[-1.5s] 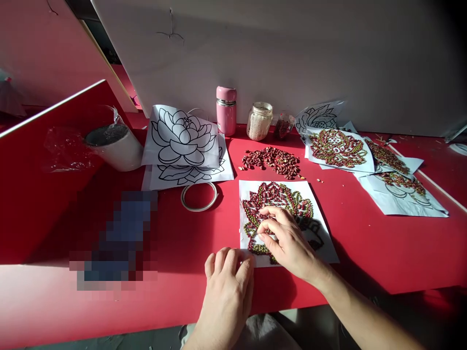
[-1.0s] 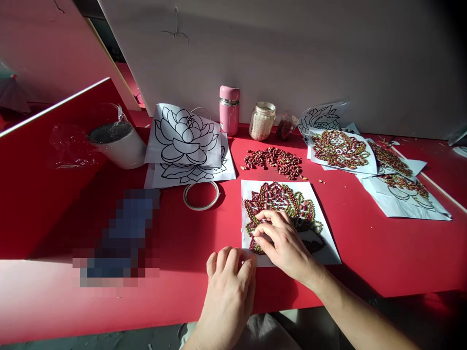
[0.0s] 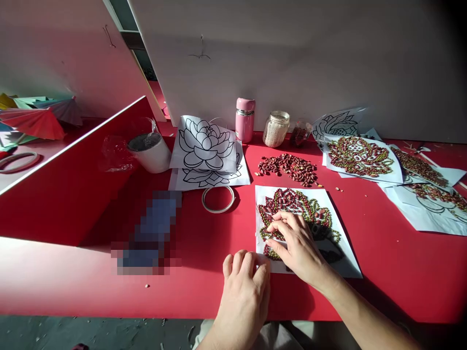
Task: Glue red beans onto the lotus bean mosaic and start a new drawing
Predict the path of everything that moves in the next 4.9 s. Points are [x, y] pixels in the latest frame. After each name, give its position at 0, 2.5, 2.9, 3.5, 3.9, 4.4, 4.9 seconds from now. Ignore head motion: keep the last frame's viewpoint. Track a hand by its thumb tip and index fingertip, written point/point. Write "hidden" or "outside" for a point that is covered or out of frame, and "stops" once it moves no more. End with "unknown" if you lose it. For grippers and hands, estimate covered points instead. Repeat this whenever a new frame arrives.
small red bean: hidden [290, 165] [303, 158] [298, 218] [299, 217] [304, 213] [305, 213]
right hand: [271, 238]/[270, 233] [292, 165]/[292, 168] [303, 158]/[303, 161] [300, 221]/[299, 224] [304, 220]/[299, 219] [310, 215]/[306, 214] [310, 214]/[305, 214]

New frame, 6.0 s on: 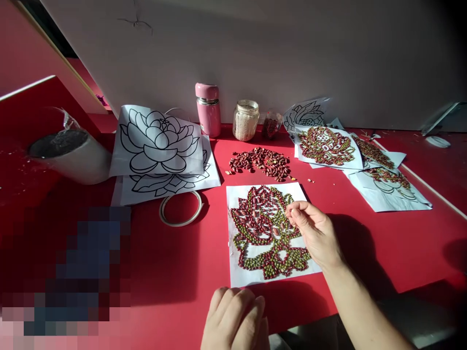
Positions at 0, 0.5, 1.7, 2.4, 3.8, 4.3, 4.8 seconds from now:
small red bean: [288, 210] [240, 243] hidden hidden hidden hidden hidden
small red bean: hidden hidden hidden hidden [281, 166] [274, 176] [282, 162]
left hand: [253, 310]/[267, 304] [256, 310]/[268, 303] [255, 309]/[266, 303] [275, 326]/[287, 314] unknown
right hand: [293, 212]/[288, 211] [247, 243]/[240, 243] [245, 242]/[240, 220] [330, 214]/[320, 201] [285, 169]/[281, 167] [276, 178]/[274, 179] [281, 165]/[281, 167]

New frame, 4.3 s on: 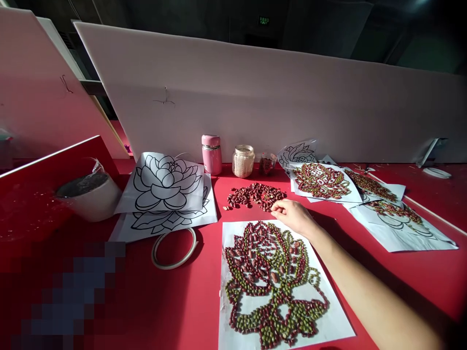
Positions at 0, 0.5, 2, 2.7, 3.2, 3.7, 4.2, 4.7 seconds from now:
small red bean: [272, 211] [277, 197] [242, 306] [240, 310] [242, 296] hidden hidden hidden
right hand: [274, 213]/[273, 214] [277, 200]/[277, 202] [247, 302]/[248, 312] [243, 307]/[249, 313] [248, 294]/[247, 300] [248, 293]/[237, 271] [264, 251]/[258, 243] [285, 209]/[283, 209]

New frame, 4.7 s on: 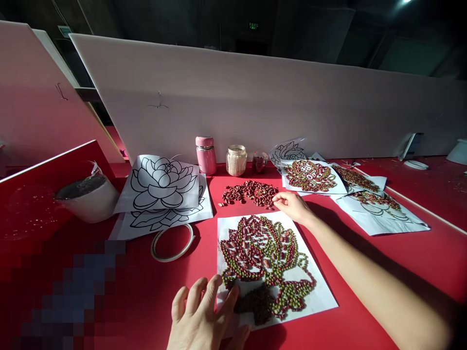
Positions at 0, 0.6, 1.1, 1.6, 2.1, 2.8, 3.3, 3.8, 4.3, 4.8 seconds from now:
small red bean: [274, 200] [267, 199] [246, 276] [245, 286] [244, 288] hidden hidden hidden hidden hidden
small red bean: hidden hidden hidden hidden hidden hidden hidden [271, 201] [278, 190] [261, 265]
left hand: [231, 319]/[235, 289] [241, 323]/[240, 293] [237, 321]/[238, 296] [234, 323]/[237, 299] [234, 323]/[238, 300] [256, 331]/[254, 287] [254, 330]/[253, 285] [255, 333]/[251, 287] [252, 330]/[251, 284] [248, 327]/[248, 288]
right hand: [276, 203]/[274, 203] [268, 199]/[268, 200] [249, 273]/[247, 276] [250, 284]/[247, 289] [250, 288]/[245, 289] [264, 241]/[261, 245] [284, 205]/[280, 205] [273, 202]/[272, 204] [277, 192]/[278, 193] [263, 269]/[261, 268]

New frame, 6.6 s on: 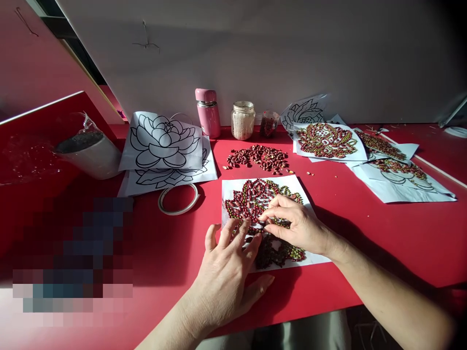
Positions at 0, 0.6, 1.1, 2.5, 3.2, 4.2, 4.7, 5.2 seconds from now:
small red bean: hidden hidden hidden [275, 200] [299, 179] [276, 238] [273, 240] hidden
left hand: [270, 274]/[264, 238] [262, 266]/[256, 240] [266, 269]/[260, 233] [252, 253]/[254, 250] [227, 266]/[225, 242] [261, 267]/[266, 260] [264, 256]/[271, 254] [279, 262]/[277, 241]
right hand: [268, 225]/[261, 221] [258, 230]/[252, 216] [280, 198]/[272, 189] [279, 201]/[276, 201] [301, 183]/[300, 181] [280, 240]/[280, 243] [278, 240]/[275, 243] [290, 216]/[284, 219]

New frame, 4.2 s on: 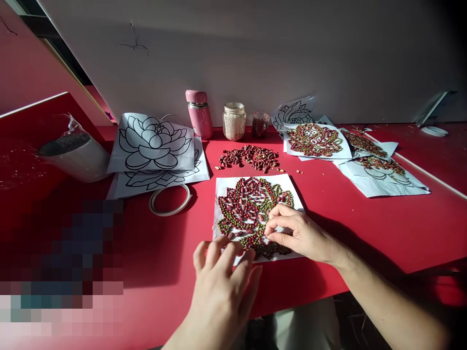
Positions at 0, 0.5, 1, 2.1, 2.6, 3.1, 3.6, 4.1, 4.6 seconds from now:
small red bean: hidden hidden hidden hidden hidden [258, 153] [284, 191] [278, 225] [276, 226]
left hand: [250, 262]/[255, 255] [253, 251]/[261, 250] [269, 257]/[267, 237] unknown
right hand: [270, 236]/[270, 239] [268, 236]/[265, 240] [279, 213]/[273, 215] [268, 166]/[266, 167] [269, 157]/[265, 157] [260, 152]/[260, 153] [287, 191]/[284, 190] [282, 226]/[280, 229] [280, 227]/[280, 230]

